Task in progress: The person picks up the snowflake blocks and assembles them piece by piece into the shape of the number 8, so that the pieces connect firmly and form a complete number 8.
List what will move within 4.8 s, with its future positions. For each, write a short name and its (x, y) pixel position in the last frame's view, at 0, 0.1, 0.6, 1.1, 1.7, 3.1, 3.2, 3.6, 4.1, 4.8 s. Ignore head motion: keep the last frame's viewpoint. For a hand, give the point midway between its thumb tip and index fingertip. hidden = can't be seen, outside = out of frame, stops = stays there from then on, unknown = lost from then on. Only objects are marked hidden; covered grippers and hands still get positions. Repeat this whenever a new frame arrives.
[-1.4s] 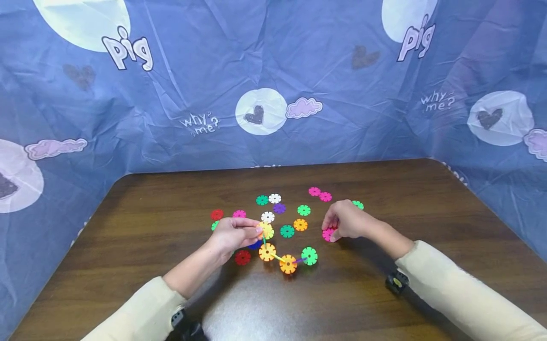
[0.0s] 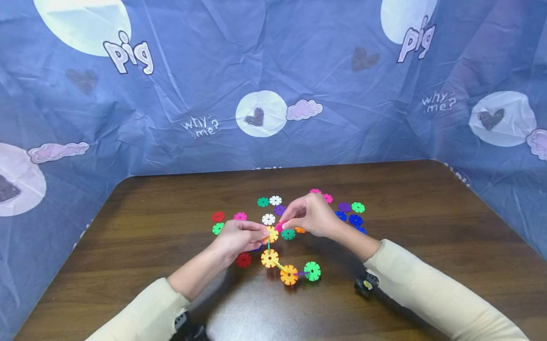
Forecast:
blue snowflake block: (361, 230) (361, 230) (361, 230) (361, 230) (361, 230) (308, 222) (301, 219) (291, 218) stops
right hand: (279, 223) (278, 225) (278, 221) (285, 215) (328, 212) (305, 216) (299, 213) (289, 212) stops

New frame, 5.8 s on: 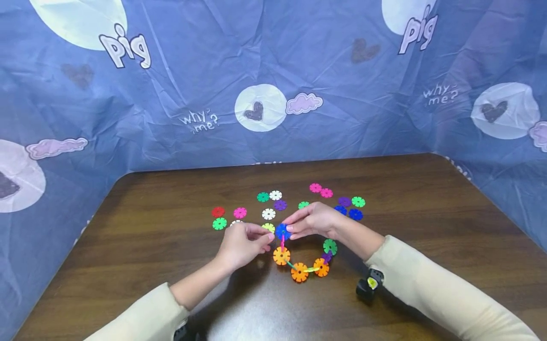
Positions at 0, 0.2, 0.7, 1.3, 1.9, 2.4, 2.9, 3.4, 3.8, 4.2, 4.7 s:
multicolored snowflake block chain: (299, 272) (301, 274) (300, 277) (297, 279) (298, 279) (298, 280) (296, 282) (291, 286) (294, 287) (308, 280) (306, 280)
pink snowflake block: (283, 243) (282, 246) (279, 252) (277, 251) (278, 252) (278, 252) (276, 255) (274, 255) (276, 255) (283, 258) (282, 256)
blue snowflake block: (283, 232) (281, 235) (278, 240) (278, 239) (278, 240) (278, 240) (277, 242) stops
red snowflake block: (337, 223) (337, 223) (337, 223) (337, 223) (334, 221) (295, 224) (286, 231) stops
right hand: (282, 223) (280, 225) (278, 230) (309, 201) (326, 219) (294, 221) (287, 229) stops

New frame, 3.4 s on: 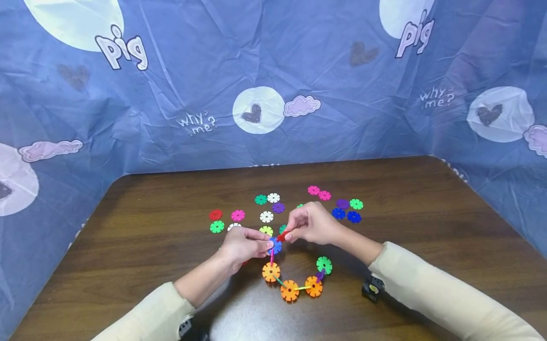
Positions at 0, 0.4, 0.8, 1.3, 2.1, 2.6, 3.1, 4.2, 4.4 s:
multicolored snowflake block chain: (290, 290) (293, 291) (306, 283) (305, 283) (304, 284) (305, 284) (305, 284) (303, 292) (302, 293)
blue snowflake block: (354, 217) (354, 217) (354, 217) (354, 217) (354, 217) (353, 218) (339, 225) (295, 233) (294, 233)
right hand: (283, 234) (283, 234) (281, 232) (281, 232) (326, 203) (345, 217) (331, 219) (289, 226) (289, 226)

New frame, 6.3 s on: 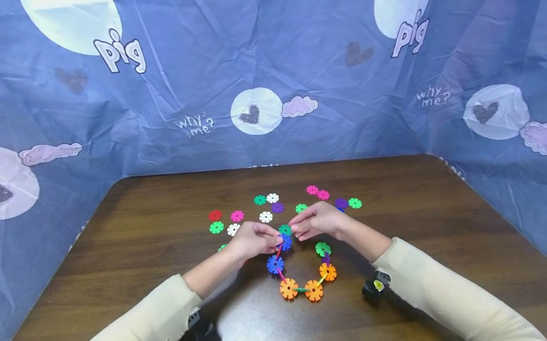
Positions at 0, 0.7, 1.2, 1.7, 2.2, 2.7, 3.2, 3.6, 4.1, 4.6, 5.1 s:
multicolored snowflake block chain: (302, 290) (302, 290) (302, 290) (301, 290) (302, 291) (297, 296) (309, 299) stops
pink snowflake block: (281, 277) (281, 276) (282, 277) (282, 278) (281, 278) (278, 282) (287, 290) stops
blue snowflake block: (275, 264) (275, 264) (275, 267) (275, 267) (274, 268) (272, 270) (278, 280) stops
red snowflake block: (279, 253) (278, 253) (278, 254) (278, 255) (277, 255) (275, 258) (277, 268) stops
blue snowflake block: (285, 242) (284, 242) (285, 244) (284, 245) (282, 245) (281, 247) (280, 255) stops
blue snowflake block: (340, 210) (337, 214) (336, 217) (303, 231) (292, 238) (288, 242) (286, 247) stops
orange snowflake block: (297, 224) (297, 224) (297, 224) (297, 224) (297, 224) (297, 224) (297, 224) (297, 224) (297, 224) (299, 226) (306, 231)
left hand: (280, 235) (279, 235) (279, 237) (278, 238) (277, 238) (276, 241) (277, 247) stops
right hand: (288, 223) (330, 210) (330, 215) (303, 227) (294, 234) (289, 238) (287, 241) (299, 220) (305, 211) (294, 224) (301, 225)

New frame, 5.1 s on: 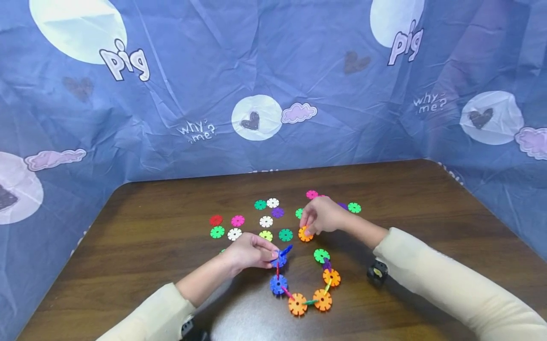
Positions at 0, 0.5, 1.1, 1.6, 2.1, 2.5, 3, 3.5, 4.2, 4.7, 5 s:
blue snowflake block: (280, 260) (280, 259) (280, 259) (280, 257) (277, 259) (277, 260) (275, 264) (273, 265) stops
blue snowflake block: (286, 251) (286, 251) (286, 251) (285, 248) (282, 250) (281, 251) (280, 255) (277, 255) stops
orange snowflake block: (305, 234) (296, 239) (296, 242) (293, 239) (288, 238) (288, 240) (289, 243) (285, 244) stops
purple snowflake block: (343, 206) (343, 206) (343, 206) (343, 206) (343, 206) (343, 206) (343, 206) (341, 207) (339, 209) (308, 235) (301, 240)
left hand: (276, 251) (277, 251) (277, 250) (277, 248) (275, 246) (281, 235) (283, 238) (281, 239) stops
right hand: (301, 229) (294, 234) (293, 237) (290, 234) (286, 231) (286, 232) (288, 235) (312, 201) (332, 211) (305, 231) (298, 236)

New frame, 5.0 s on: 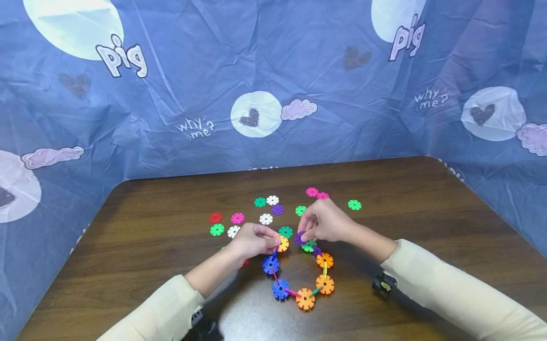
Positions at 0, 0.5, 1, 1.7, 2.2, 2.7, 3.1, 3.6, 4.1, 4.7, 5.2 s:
multicolored snowflake block chain: (305, 298) (305, 298) (305, 298) (307, 298) (306, 299) (312, 299) (317, 296) (314, 298) (310, 302) stops
pink snowflake block: (292, 294) (293, 293) (292, 292) (294, 293) (294, 293) (298, 294) (303, 291) (301, 294) (296, 298) stops
purple snowflake block: (301, 238) (294, 238) (292, 238) (291, 237) (290, 238) (291, 240) (290, 239) (289, 242) stops
right hand: (298, 234) (293, 234) (290, 234) (288, 234) (287, 233) (288, 234) (287, 236) (286, 238) (293, 224) (296, 208) (297, 210)

